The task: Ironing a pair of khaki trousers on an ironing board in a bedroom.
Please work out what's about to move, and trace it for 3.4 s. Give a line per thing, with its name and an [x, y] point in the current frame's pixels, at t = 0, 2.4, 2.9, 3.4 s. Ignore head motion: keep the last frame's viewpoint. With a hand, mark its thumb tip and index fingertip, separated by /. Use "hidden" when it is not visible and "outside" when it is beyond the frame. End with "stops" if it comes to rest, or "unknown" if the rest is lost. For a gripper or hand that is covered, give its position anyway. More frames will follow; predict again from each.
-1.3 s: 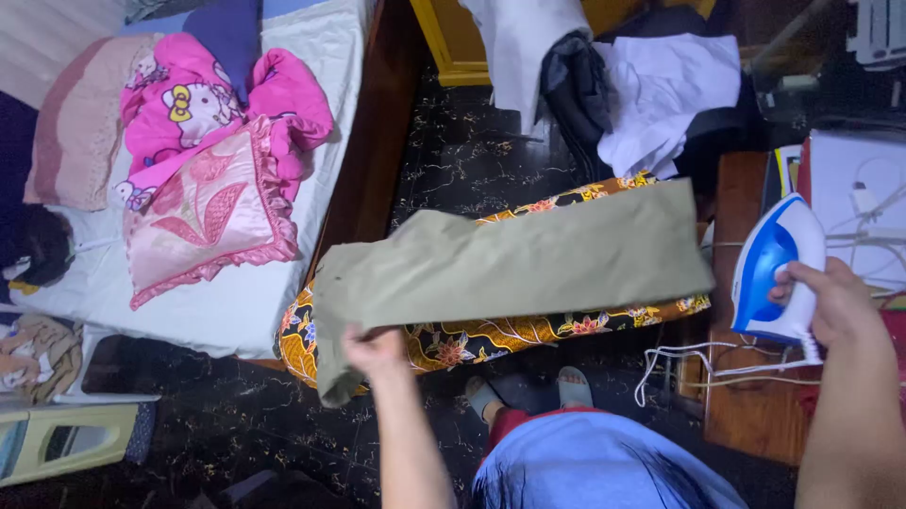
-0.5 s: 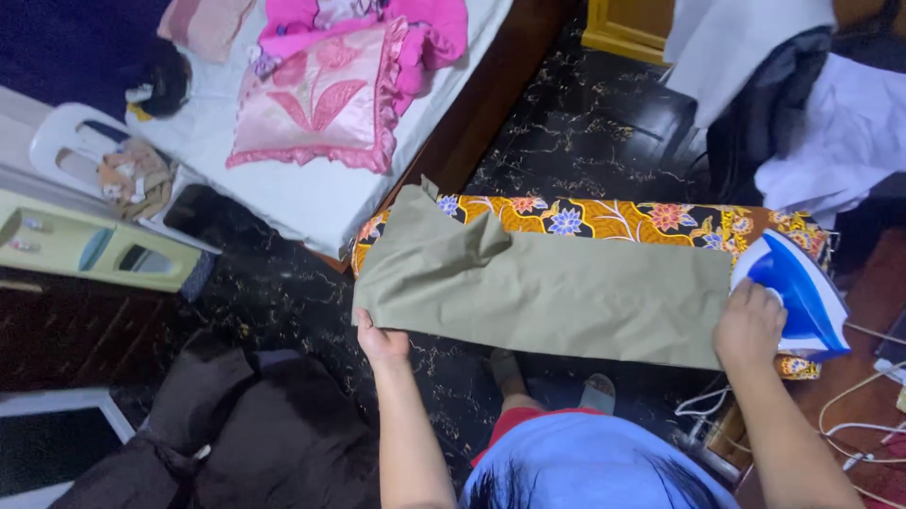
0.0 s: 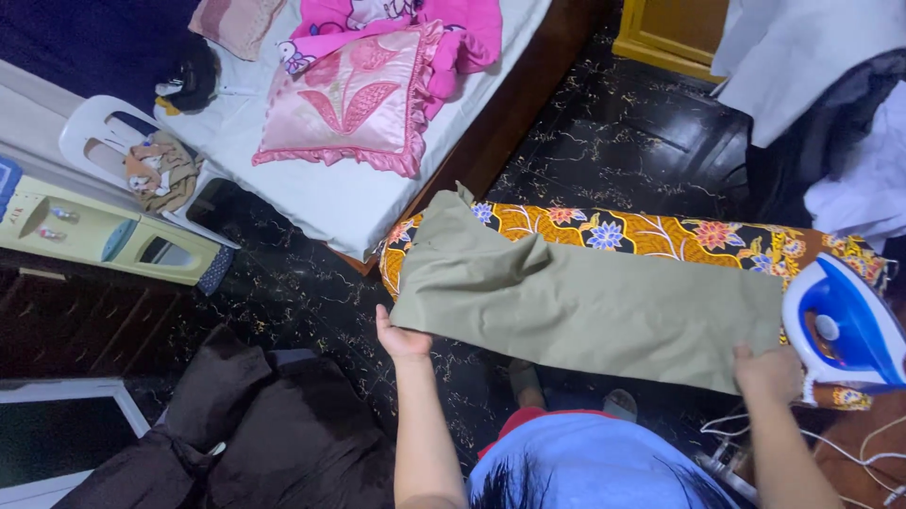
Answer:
khaki trousers: [580, 308] [591, 297] [598, 302] [578, 282]
left hand: [378, 307]/[405, 284] [436, 240]/[439, 223] [403, 249]/[395, 247] [379, 197]/[372, 198]

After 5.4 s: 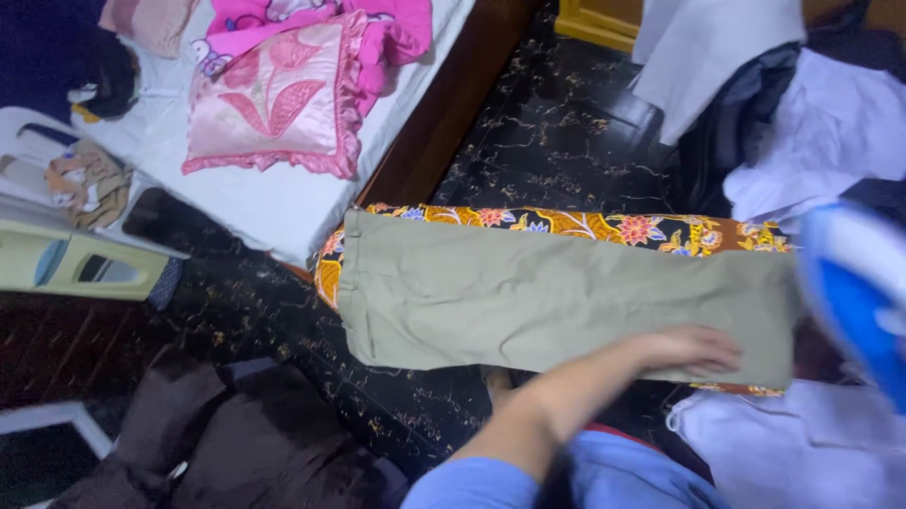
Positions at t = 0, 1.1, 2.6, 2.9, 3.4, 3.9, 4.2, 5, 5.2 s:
khaki trousers: [563, 301] [528, 287] [507, 289] [509, 281] [515, 287] [519, 282] [525, 287] [561, 309] [559, 315]
blue and white iron: [856, 294] [662, 319] [422, 263] [436, 272] [481, 263] [437, 252] [430, 270] [654, 316] [554, 277]
left hand: [732, 357]/[742, 356] [385, 214]/[384, 212] [344, 270]/[337, 270] [345, 256]/[348, 256] [348, 232]/[353, 233] [343, 228]/[345, 230] [345, 233]/[345, 231] [415, 229]/[414, 227] [418, 240]/[426, 230]
right hand: [852, 348]/[864, 319] [677, 326]/[670, 322] [427, 264]/[424, 258] [438, 269]/[437, 263] [484, 257]/[487, 252] [439, 249]/[440, 245] [434, 273]/[431, 272] [664, 318]/[668, 306] [564, 281]/[562, 273]

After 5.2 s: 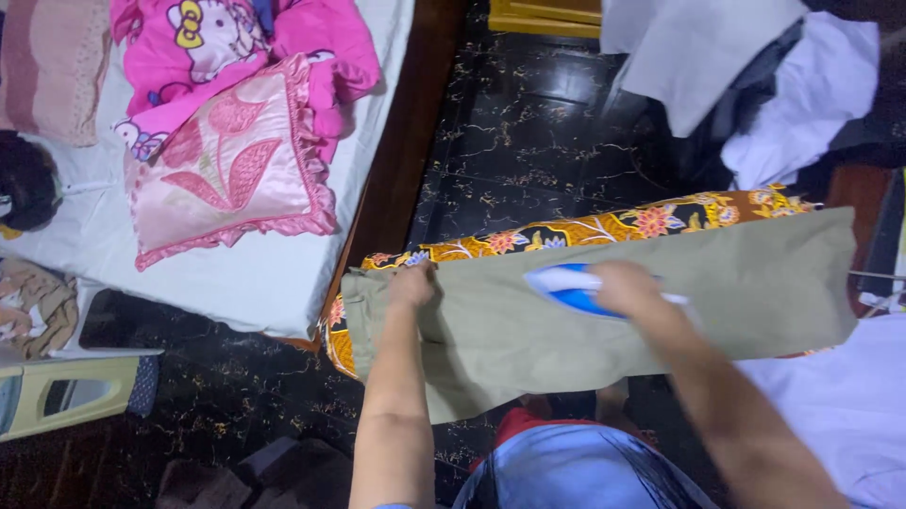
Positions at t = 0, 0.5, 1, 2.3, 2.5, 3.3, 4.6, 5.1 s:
khaki trousers: [595, 322] [598, 316] [607, 307] [575, 320] [575, 320] [586, 323] [616, 311] [601, 306]
blue and white iron: [587, 290] [720, 279] [595, 302] [592, 292] [511, 292] [587, 304] hidden [727, 289]
left hand: [428, 284]/[432, 271] [485, 268]/[482, 263] [475, 362]/[464, 354] [459, 365]/[461, 375] [406, 301]/[404, 283] [478, 286]/[471, 270] [693, 280]/[697, 269] [437, 284]/[425, 270]
right hand: [601, 292]/[594, 284] [734, 273]/[727, 262] [604, 306]/[596, 299] [602, 285]/[593, 276] [516, 292]/[508, 282] [601, 309]/[596, 295] unknown

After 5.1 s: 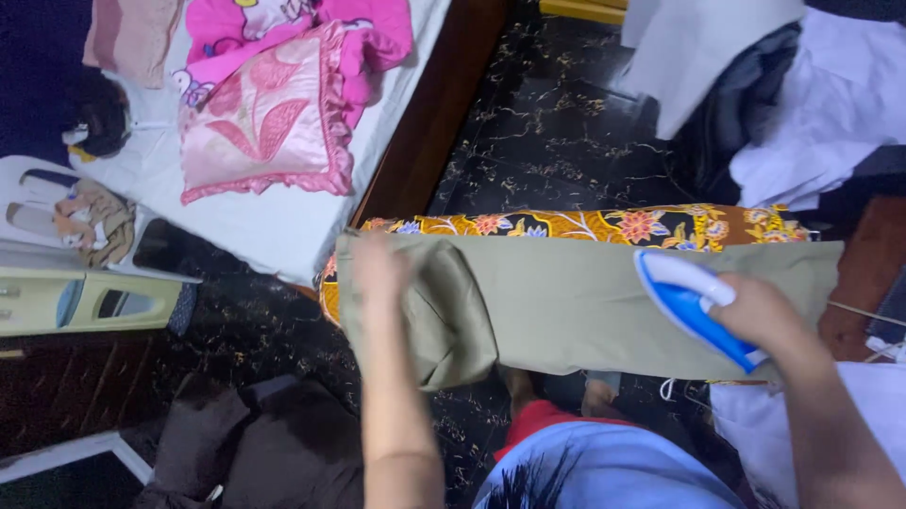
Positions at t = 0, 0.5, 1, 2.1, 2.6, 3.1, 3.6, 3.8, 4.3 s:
khaki trousers: [559, 304] [538, 303] [511, 305] [508, 302] [494, 295] [521, 303] [537, 308] [542, 309] [529, 309]
blue and white iron: [701, 305] [584, 300] [548, 274] [509, 278] [411, 244] [618, 267] [523, 265] [592, 267] [527, 269]
left hand: [405, 260]/[396, 246] [471, 243]/[473, 232] [417, 287]/[423, 284] [347, 241]/[346, 243] [339, 242]/[335, 236] [425, 239]/[426, 223] [422, 244]/[422, 239] [429, 241]/[431, 237] [435, 259]/[431, 259]
right hand: [714, 308]/[713, 290] [594, 309]/[592, 298] [561, 275]/[556, 267] [518, 276]/[516, 269] [416, 246]/[418, 241] [616, 266]/[629, 257] [534, 276]/[535, 263] [593, 263]/[597, 252] [542, 271]/[544, 261]

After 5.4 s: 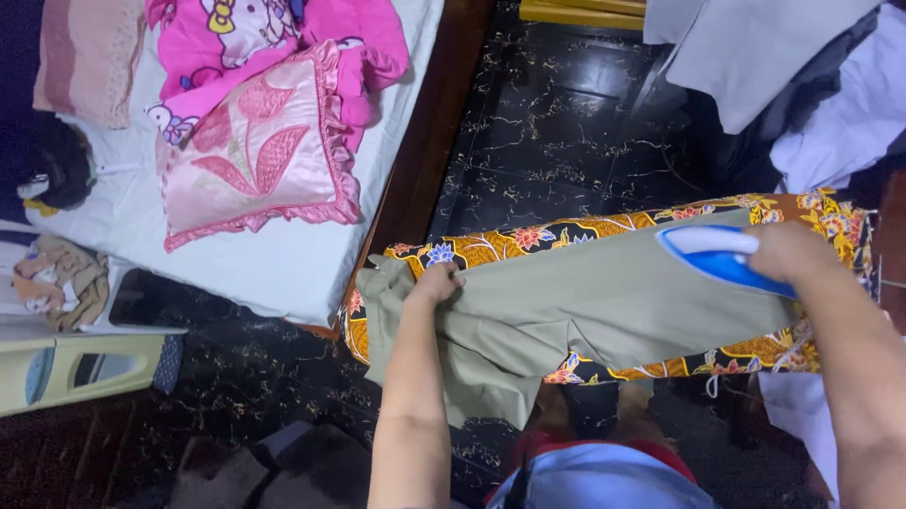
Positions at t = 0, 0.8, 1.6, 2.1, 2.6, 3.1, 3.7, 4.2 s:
khaki trousers: [573, 308] [598, 302] [604, 314] [605, 308] [596, 306] [598, 312] [567, 307] [557, 314]
blue and white iron: [725, 259] [740, 230] [608, 287] [737, 312] [705, 326] [641, 280] [689, 285] [760, 310]
left hand: [463, 282]/[457, 271] [585, 362]/[564, 308] [547, 385]/[550, 369] [541, 381]/[549, 368] [533, 380]/[538, 369] [560, 391]/[560, 353] [498, 284]/[492, 259] [496, 282]/[488, 273]
right hand: [740, 261]/[731, 249] [749, 228]/[744, 207] [625, 287]/[614, 281] [767, 311]/[752, 307] [732, 337]/[723, 325] [653, 275]/[649, 258] [700, 283]/[706, 269] [769, 308]/[793, 299]

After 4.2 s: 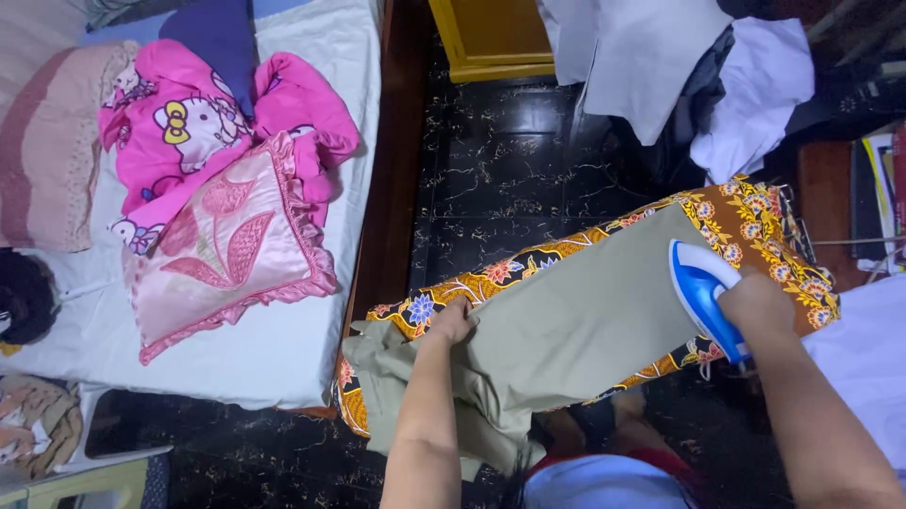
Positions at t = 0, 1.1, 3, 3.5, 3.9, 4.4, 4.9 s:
khaki trousers: [538, 339] [535, 362] [269, 245] [504, 308] [503, 323] stops
blue and white iron: [711, 297] [729, 243] stops
left hand: [476, 321]/[466, 314] [480, 354]/[478, 345] [44, 464]/[48, 462] [360, 426]/[363, 419] [402, 335]/[405, 334] [414, 289]/[415, 286] [511, 344]/[486, 312]
right hand: [717, 293]/[735, 282] [635, 250]/[621, 228] unknown

